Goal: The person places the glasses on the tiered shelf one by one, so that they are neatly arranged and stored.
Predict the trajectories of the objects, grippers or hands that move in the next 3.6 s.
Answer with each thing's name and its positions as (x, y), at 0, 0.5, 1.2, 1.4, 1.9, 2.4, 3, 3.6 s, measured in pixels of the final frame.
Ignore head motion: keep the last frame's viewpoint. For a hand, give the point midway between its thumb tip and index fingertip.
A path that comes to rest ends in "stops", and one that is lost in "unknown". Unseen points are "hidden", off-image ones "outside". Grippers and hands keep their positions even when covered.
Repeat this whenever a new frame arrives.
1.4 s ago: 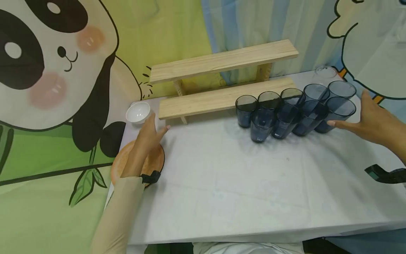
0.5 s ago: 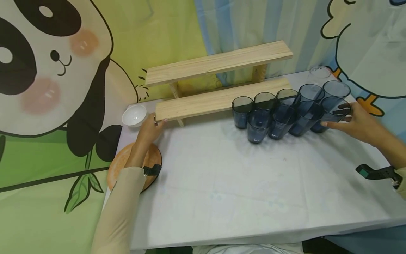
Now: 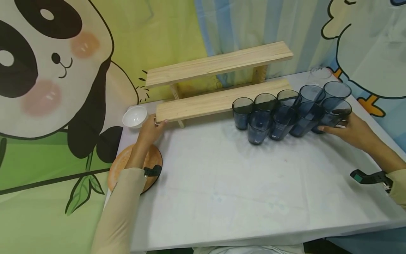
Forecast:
tall blue glass: (331, 116) (333, 118) (351, 100) (355, 90) (345, 73) (326, 62) (311, 56) (303, 47)
right hand: (329, 117) (331, 120) (345, 101) (349, 92) (341, 77) (324, 70) (310, 63) (302, 52)

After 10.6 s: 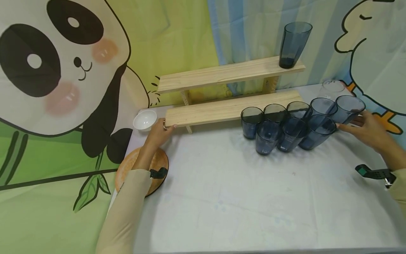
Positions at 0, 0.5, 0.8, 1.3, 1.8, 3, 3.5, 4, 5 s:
tall blue glass: (345, 111) (345, 112) (345, 111) (345, 112) (345, 111) (356, 100) (363, 84) (342, 73) (298, 72)
right hand: (346, 115) (343, 115) (341, 114) (343, 114) (343, 115) (355, 102) (364, 87) (343, 74) (299, 75)

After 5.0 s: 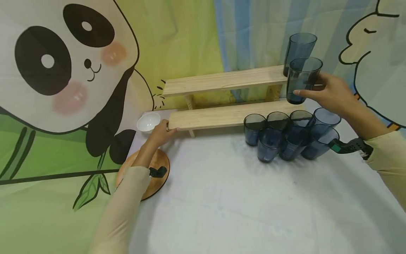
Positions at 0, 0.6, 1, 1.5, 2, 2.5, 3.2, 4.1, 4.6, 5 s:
tall blue glass: (302, 80) (282, 65) (271, 60) (266, 58) stops
right hand: (302, 84) (280, 70) (270, 63) (266, 60) (269, 58) (267, 60) (269, 67) (320, 99) (331, 113) (330, 115)

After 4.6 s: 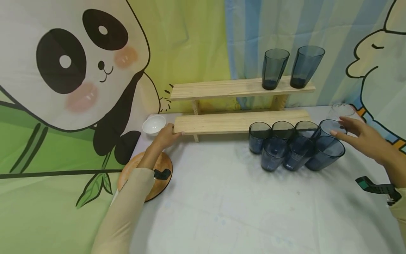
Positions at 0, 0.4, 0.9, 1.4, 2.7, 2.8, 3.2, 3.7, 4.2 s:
tall blue glass: (329, 134) (329, 134) (328, 135) (328, 135) (329, 133) (329, 133) (332, 132) (338, 125) (344, 108)
right hand: (337, 124) (336, 127) (331, 137) (327, 138) (327, 136) (327, 136) (330, 136) (338, 129) (344, 110)

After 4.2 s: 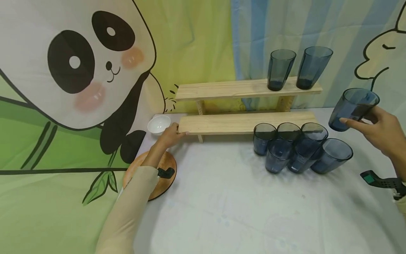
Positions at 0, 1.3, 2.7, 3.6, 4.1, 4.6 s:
tall blue glass: (353, 109) (291, 89) (252, 72) stops
right hand: (352, 112) (288, 94) (250, 72) (249, 69) (251, 70) (255, 76)

